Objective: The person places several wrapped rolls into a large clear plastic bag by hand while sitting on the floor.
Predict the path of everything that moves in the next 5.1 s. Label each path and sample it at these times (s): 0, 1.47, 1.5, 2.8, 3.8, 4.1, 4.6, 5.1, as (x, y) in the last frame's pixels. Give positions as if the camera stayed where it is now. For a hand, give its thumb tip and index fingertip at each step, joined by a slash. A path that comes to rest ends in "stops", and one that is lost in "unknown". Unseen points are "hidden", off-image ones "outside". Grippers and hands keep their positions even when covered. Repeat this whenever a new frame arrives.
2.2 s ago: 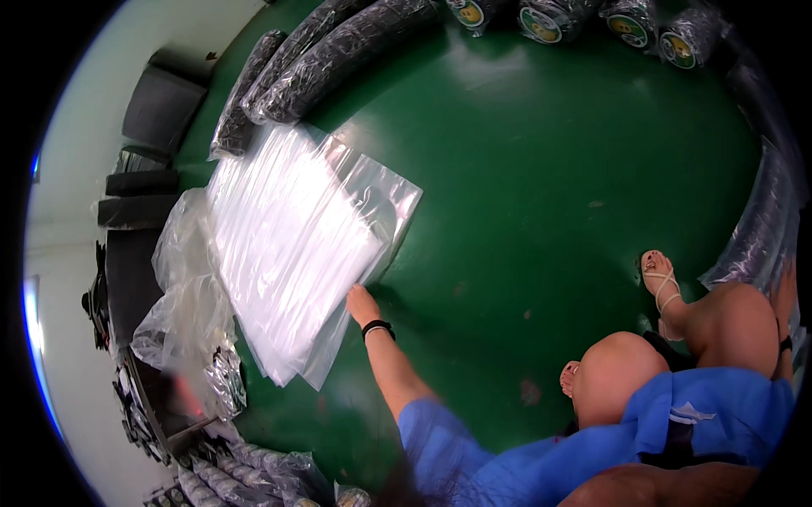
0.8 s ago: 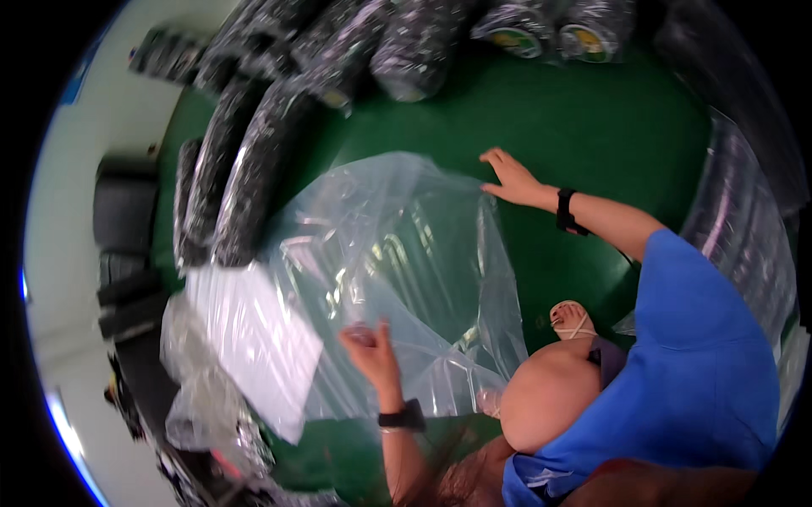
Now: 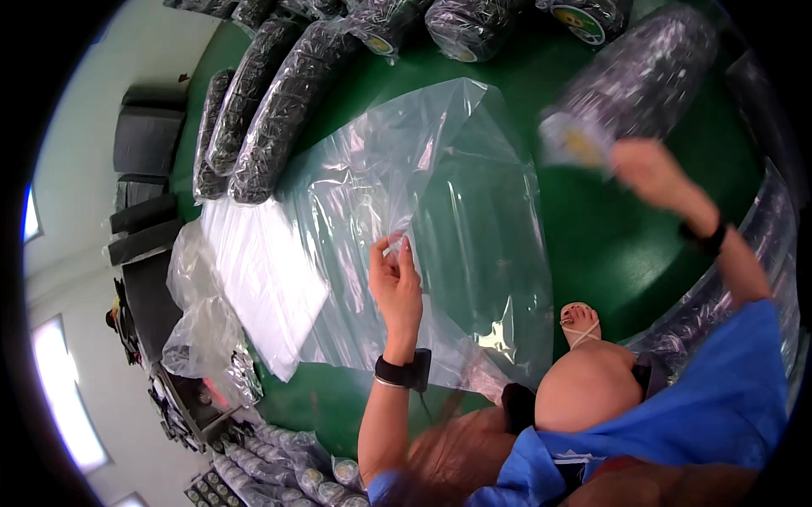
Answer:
large clear plastic bag: (419, 241) (398, 263) (400, 260) (478, 214) (366, 262) (445, 248) (420, 266) (423, 249)
wrapped black roll: (631, 86) (375, 278) (378, 271) (406, 190) (272, 248) (357, 228) (348, 251) (364, 241)
left hand: (407, 243)/(405, 237) (610, 287)/(613, 281) (615, 289)/(619, 277) (446, 259)/(389, 238) (524, 411)/(527, 406) (440, 428)/(440, 428) (462, 226)/(443, 179) (540, 183)/(524, 207)
right hand: (614, 162)/(607, 159) (463, 217)/(449, 170) (473, 209)/(462, 163) (469, 134)/(480, 98) (293, 295)/(267, 270) (404, 325)/(373, 297) (456, 238)/(468, 192) (445, 213)/(462, 182)

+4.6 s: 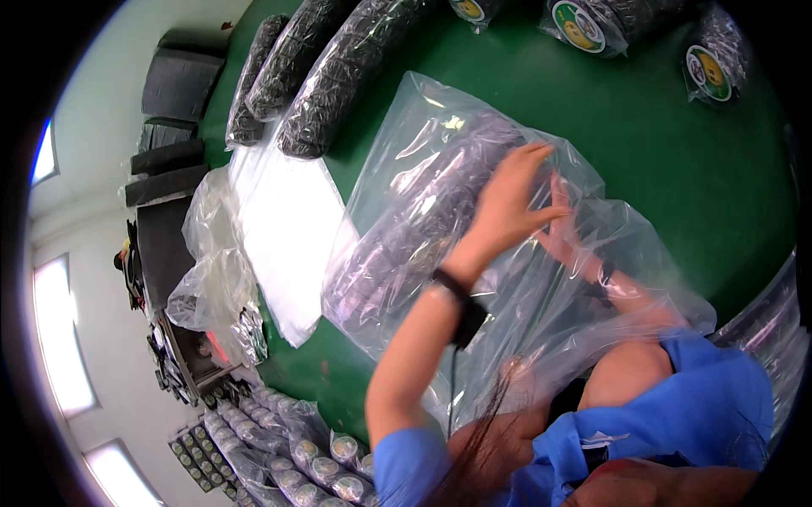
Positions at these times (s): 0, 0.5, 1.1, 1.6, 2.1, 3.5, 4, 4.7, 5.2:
large clear plastic bag: (495, 247) (506, 228) (508, 228) (558, 183) (530, 175) (527, 234) (493, 236) (508, 250) (499, 238)
wrapped black roll: (425, 215) (433, 215) (429, 191) (361, 168) (392, 128) stops
wrapped black roll: (717, 57) (717, 57) (717, 57) (717, 57) (717, 57) (579, 257) (543, 282) (501, 269) (477, 235)
left hand: (558, 214)/(550, 160) (635, 189)/(615, 210) (699, 254)/(674, 299) (643, 270)/(588, 164) (518, 211)/(521, 215) (664, 248)/(634, 156) (648, 205)/(640, 194) (677, 279)/(682, 233) (681, 290)/(676, 291)
right hand: (529, 224)/(554, 180) (523, 196)/(543, 168) (510, 164)/(547, 129) (498, 202)/(493, 175) (712, 173)/(706, 166) (593, 296)/(590, 281) (618, 289)/(632, 231) (601, 232)/(613, 208) (559, 208)/(564, 190)

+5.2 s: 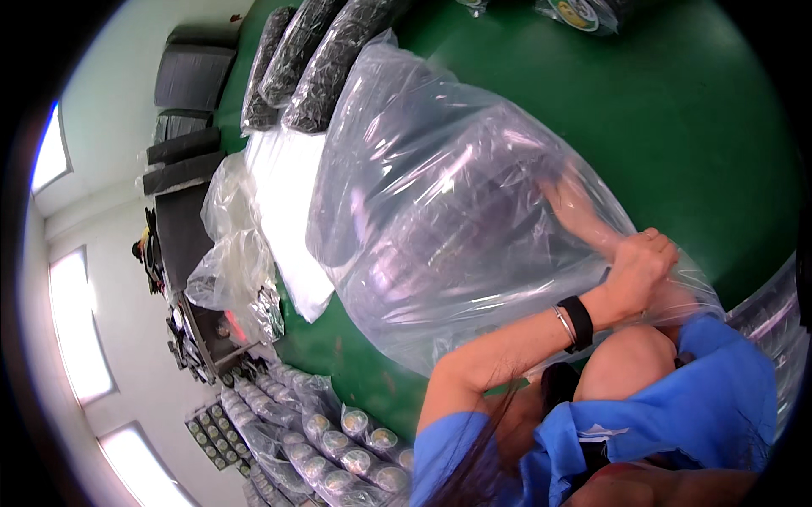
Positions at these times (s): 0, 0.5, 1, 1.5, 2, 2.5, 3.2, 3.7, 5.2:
large clear plastic bag: (469, 215) (475, 191) (465, 207) (474, 197) (469, 207) (465, 214) (446, 225) (439, 202) (393, 225)
wrapped black roll: (457, 215) (451, 158) (406, 200) (418, 207) (419, 211) (411, 218) (380, 218) (361, 192) (361, 192)
wrapped black roll: (584, 13) (584, 13) (584, 13) (584, 13) (584, 13) (584, 13) (584, 13) (584, 13) (580, 171)
left hand: (666, 264)/(660, 264) (638, 223)/(633, 199) (409, 271)/(380, 267) (487, 299)/(494, 295) (510, 316)/(517, 320) (541, 339)/(540, 347) (442, 266)/(420, 245) (569, 305)/(547, 245) (402, 257)/(414, 201)
right hand: (541, 187)/(547, 170) (530, 86)/(555, 64) (516, 159)/(471, 125) (488, 281)/(478, 264) (503, 287)/(486, 277) (471, 289)/(444, 297) (469, 229)/(457, 211) (687, 90)/(683, 77) (472, 261)/(473, 255)

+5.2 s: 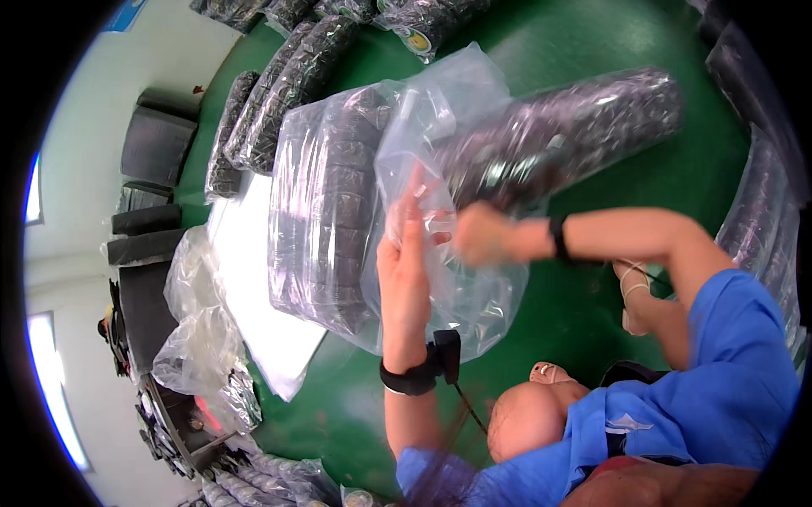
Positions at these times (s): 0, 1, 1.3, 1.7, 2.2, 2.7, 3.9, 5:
large clear plastic bag: (393, 215) (407, 230) (382, 239) (391, 228) (400, 250) (409, 256) (444, 231) (442, 187)
wrapped black roll: (552, 137) (508, 220) (485, 229) (460, 233) (437, 258) (444, 282) (411, 219) (423, 186)
left hand: (422, 206)/(420, 169) (428, 153)/(449, 106) (409, 181)/(420, 164) (537, 163)/(538, 164) (638, 250)/(634, 226) (589, 248)/(588, 245) (379, 320)/(358, 338) (519, 309)/(527, 323)
right hand: (470, 260)/(469, 254) (557, 157)/(555, 133) (553, 168)/(551, 143) (515, 256)/(516, 204) (511, 223)/(512, 183) (534, 259)/(550, 234) (484, 199)/(478, 157) (447, 157)/(445, 155)

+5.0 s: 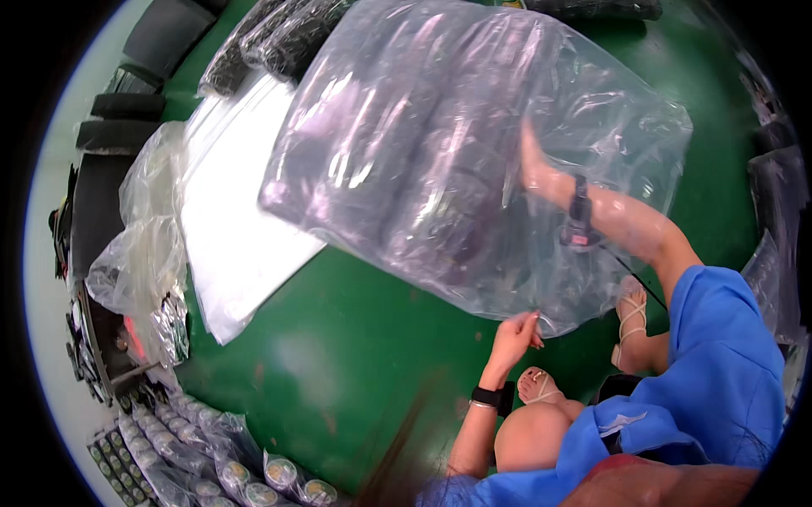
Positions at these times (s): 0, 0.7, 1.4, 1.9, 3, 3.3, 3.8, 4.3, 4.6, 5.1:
large clear plastic bag: (476, 158) (439, 155) (447, 160) (458, 156) (427, 150) (426, 142) (442, 134) (473, 142) (470, 156) (467, 167)
wrapped black roll: (469, 150) (436, 125) stops
wrapped black roll: (590, 8) (590, 8) outside (699, 52) (626, 153) (643, 154) (620, 176) (553, 197) (533, 221) (541, 185)
left hand: (527, 313)/(528, 330) (540, 307)/(511, 253) (521, 313)/(506, 274) (558, 261)/(553, 224) (579, 172)/(580, 123) (592, 122)/(582, 87) (609, 140)/(605, 142) (656, 239)/(659, 227) (650, 239)/(651, 232) (601, 169)/(582, 122)
right hand: (503, 131)/(492, 128) (634, 68)/(628, 59) (578, 48)/(573, 28) (654, 80)/(657, 76) (584, 251)/(578, 242) (645, 132)/(638, 114) (623, 244)/(628, 178) (585, 202)/(579, 158) (570, 214)/(580, 182) (568, 173)/(582, 137)

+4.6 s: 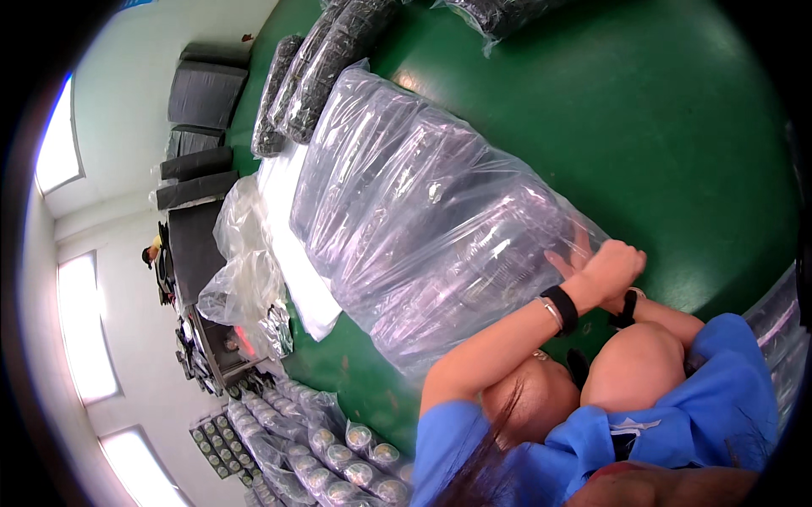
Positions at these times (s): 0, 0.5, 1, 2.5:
large clear plastic bag: (431, 222) (445, 219) (449, 212) (466, 184)
wrapped black roll: (476, 273) (475, 247) (471, 221) (498, 179)
left hand: (623, 272)/(625, 265) (532, 223)/(502, 184) (431, 327)/(420, 329) (501, 315)/(483, 301)
right hand: (542, 246)/(555, 212) (536, 208)/(544, 170) (520, 273)/(501, 242) (641, 198)/(647, 200)

